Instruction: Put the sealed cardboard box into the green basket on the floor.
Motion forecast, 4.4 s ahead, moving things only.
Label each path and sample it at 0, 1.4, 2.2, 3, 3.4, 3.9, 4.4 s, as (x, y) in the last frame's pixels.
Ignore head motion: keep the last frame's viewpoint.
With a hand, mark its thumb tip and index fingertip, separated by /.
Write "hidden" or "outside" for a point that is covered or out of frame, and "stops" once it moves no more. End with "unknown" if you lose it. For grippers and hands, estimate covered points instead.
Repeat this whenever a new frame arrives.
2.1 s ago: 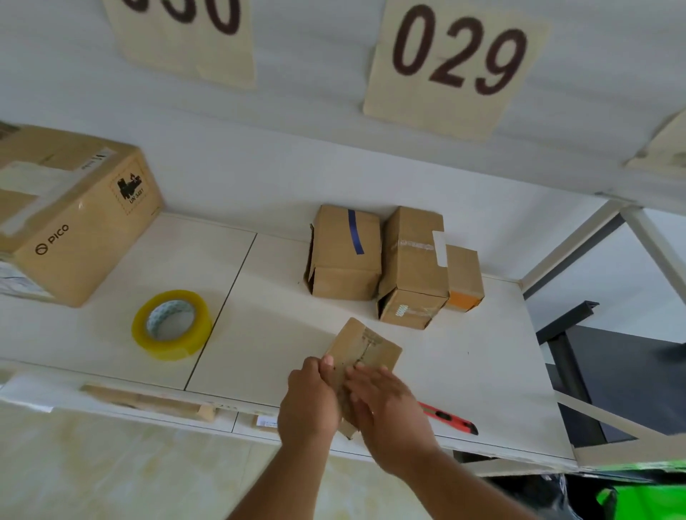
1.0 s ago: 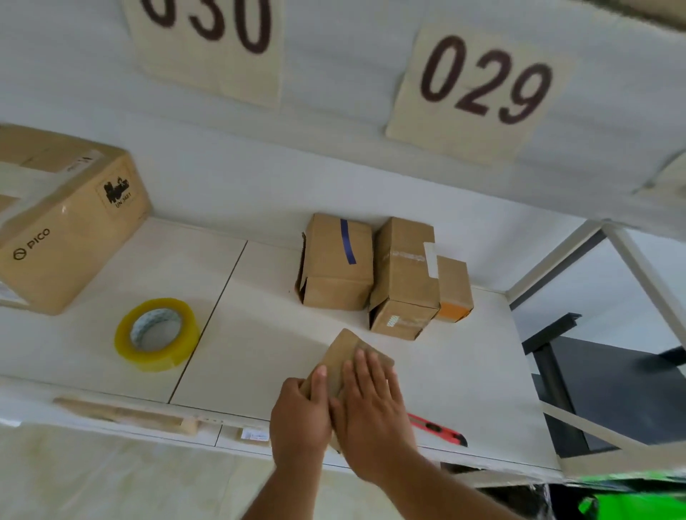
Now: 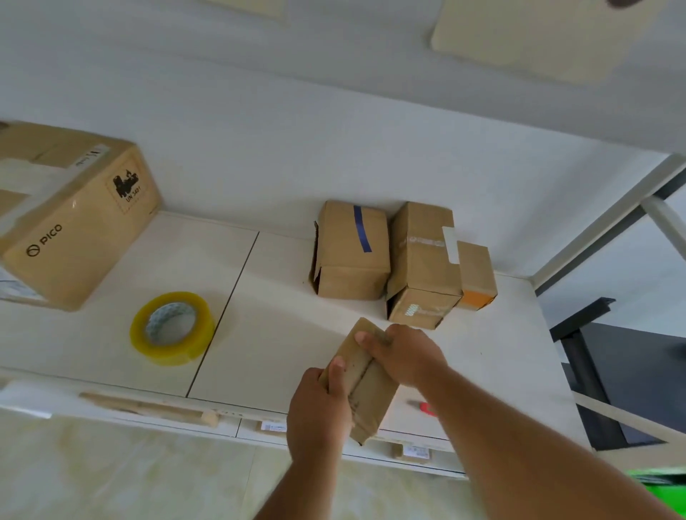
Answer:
flat taped cardboard box with barcode: (364, 378) (516, 487) outside outside outside outside outside
left hand: (332, 355)/(333, 386) outside unknown
right hand: (359, 331)/(385, 352) outside unknown

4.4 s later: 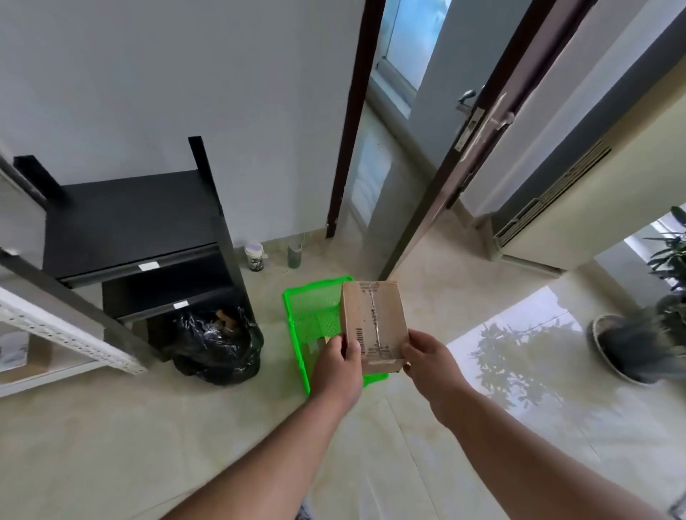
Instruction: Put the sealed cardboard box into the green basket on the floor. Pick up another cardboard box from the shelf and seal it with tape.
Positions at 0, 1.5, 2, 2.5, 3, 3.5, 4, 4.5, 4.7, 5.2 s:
flat taped cardboard box with barcode: (374, 326) (331, 357) stops
left hand: (353, 338)/(355, 340) (279, 250)/(260, 246) outside outside outside outside outside outside outside outside
right hand: (404, 351)/(388, 339) (342, 225)/(337, 223) (57, 307)/(42, 308) outside outside outside outside outside outside outside

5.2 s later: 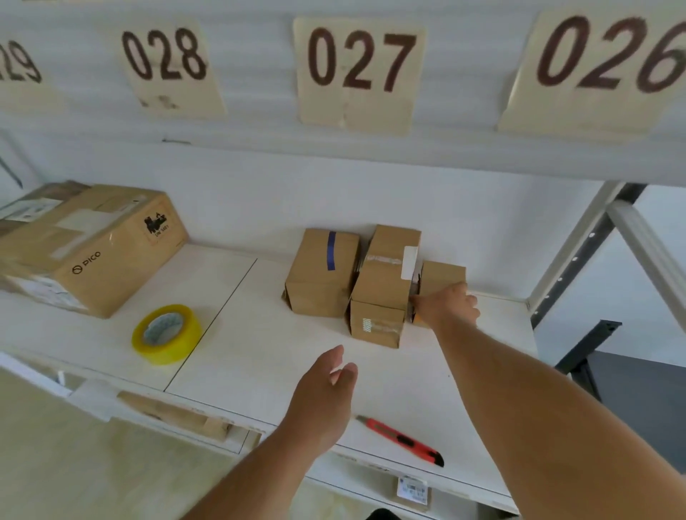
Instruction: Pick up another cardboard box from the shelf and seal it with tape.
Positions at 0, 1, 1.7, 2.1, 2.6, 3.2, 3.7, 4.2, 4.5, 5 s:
small cardboard box with orange end: (441, 289) (320, 403) (309, 393) stops
yellow packing tape roll: (166, 333) (166, 333) (166, 333) (162, 333) (182, 334) (152, 409) (149, 498) outside outside outside
left hand: (350, 359)/(344, 340) (296, 403)/(304, 391) (288, 407)/(294, 382) (176, 357)/(175, 338) (157, 338)/(158, 339) (76, 382)/(101, 321) (101, 423)/(87, 441) (149, 388)/(163, 382) (152, 426)/(153, 428) (228, 403)/(219, 422)
right hand: (414, 300)/(458, 294) (335, 429)/(327, 425) (323, 423)/(330, 406) (340, 414)/(354, 402) (298, 393)/(320, 371) (59, 438)/(77, 458) (85, 499)/(103, 519) (161, 448)/(135, 443) (172, 462)/(157, 463) (224, 494)/(245, 476)

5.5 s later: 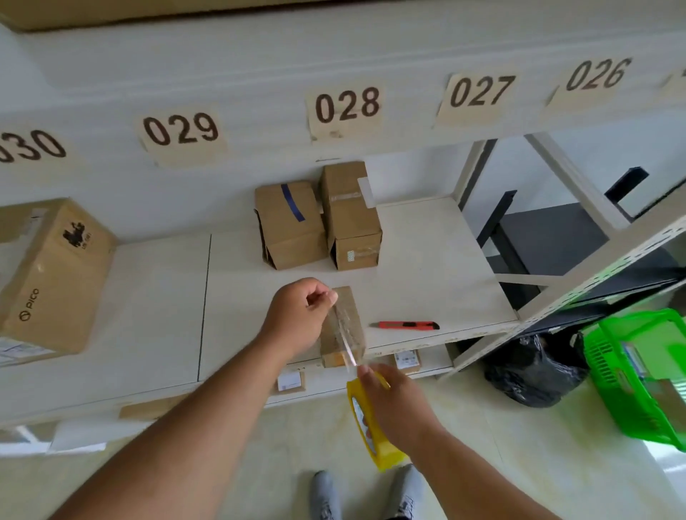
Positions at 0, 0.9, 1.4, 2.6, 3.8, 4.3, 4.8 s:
yellow packing tape roll: (374, 422) (349, 418) (349, 413) (350, 405) (349, 399) (350, 374) (351, 375)
left hand: (332, 291)/(333, 300) (323, 272)/(323, 279) (319, 273)/(320, 278) (323, 274)/(323, 280) (307, 334)/(304, 333) (346, 346)/(343, 354) (353, 355)/(354, 350)
right hand: (360, 364)/(359, 369) (353, 361)/(351, 373) (351, 379)/(350, 372) (355, 361)/(349, 364) (346, 357)/(360, 361) (359, 364)/(364, 350) (387, 321)/(391, 323)

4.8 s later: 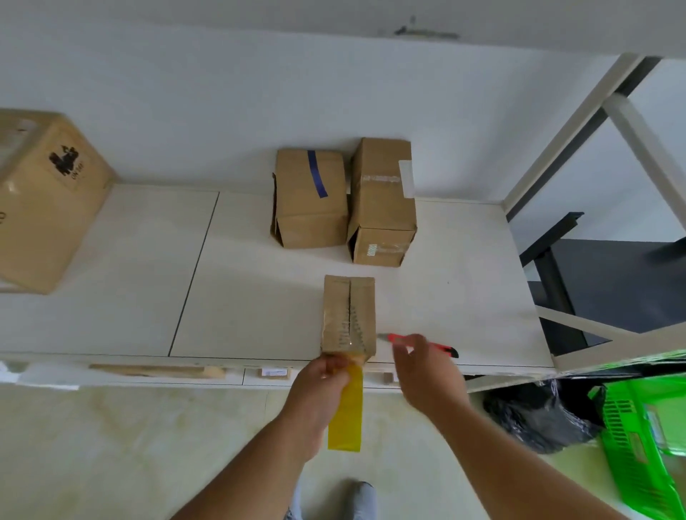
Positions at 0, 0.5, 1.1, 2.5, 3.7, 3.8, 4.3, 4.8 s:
yellow packing tape roll: (346, 405) (346, 406) (344, 410) (347, 418) (339, 419) (334, 419) (319, 436) (324, 424)
red utility knife: (420, 344) (419, 333) (373, 334) (369, 365) (432, 348) stops
left hand: (352, 370)/(353, 365) (358, 364)/(351, 361) (356, 360)/(349, 357) (339, 361)/(344, 365) (337, 360)/(344, 365) (336, 359)/(342, 363) (324, 372)/(329, 376) (312, 349)/(321, 359)
right hand: (400, 338)/(404, 339) (425, 336)/(429, 344) (360, 337)/(360, 333) (382, 366)/(377, 363) (334, 362)/(348, 326) (331, 360)/(348, 325) (334, 350)/(352, 329) (361, 330)/(363, 340)

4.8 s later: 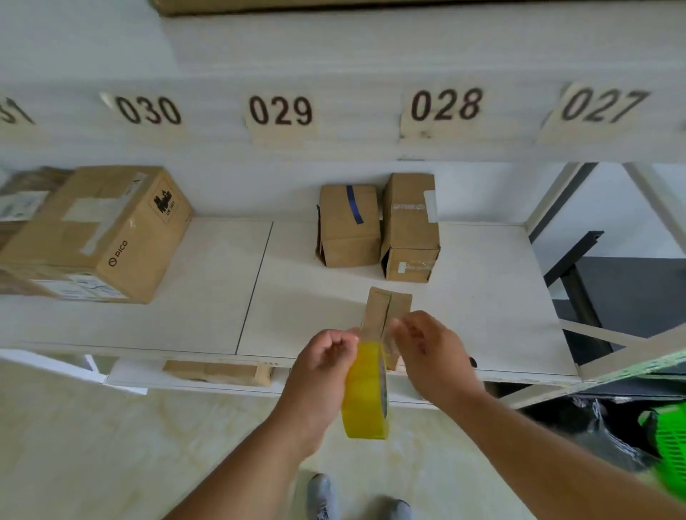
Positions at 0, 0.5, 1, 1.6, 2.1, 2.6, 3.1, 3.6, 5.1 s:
yellow packing tape roll: (364, 389) (398, 402) (313, 429) (250, 418) (264, 423) (262, 394) (240, 392) (217, 307) (239, 304)
left hand: (355, 334)/(361, 341) (379, 329)/(379, 328) (315, 314)/(320, 302) (252, 333)/(270, 300) (288, 330)/(301, 315) (284, 329)/(285, 340) (264, 339)/(291, 373) (243, 316)/(229, 317) (364, 318)/(366, 321)
right hand: (392, 324)/(394, 334) (381, 355)/(385, 305) (336, 337)/(323, 331) (292, 331)/(279, 324) (297, 338)/(287, 339) (292, 369)/(318, 310) (274, 387)/(283, 336) (375, 353)/(383, 329) (375, 317)/(385, 287)

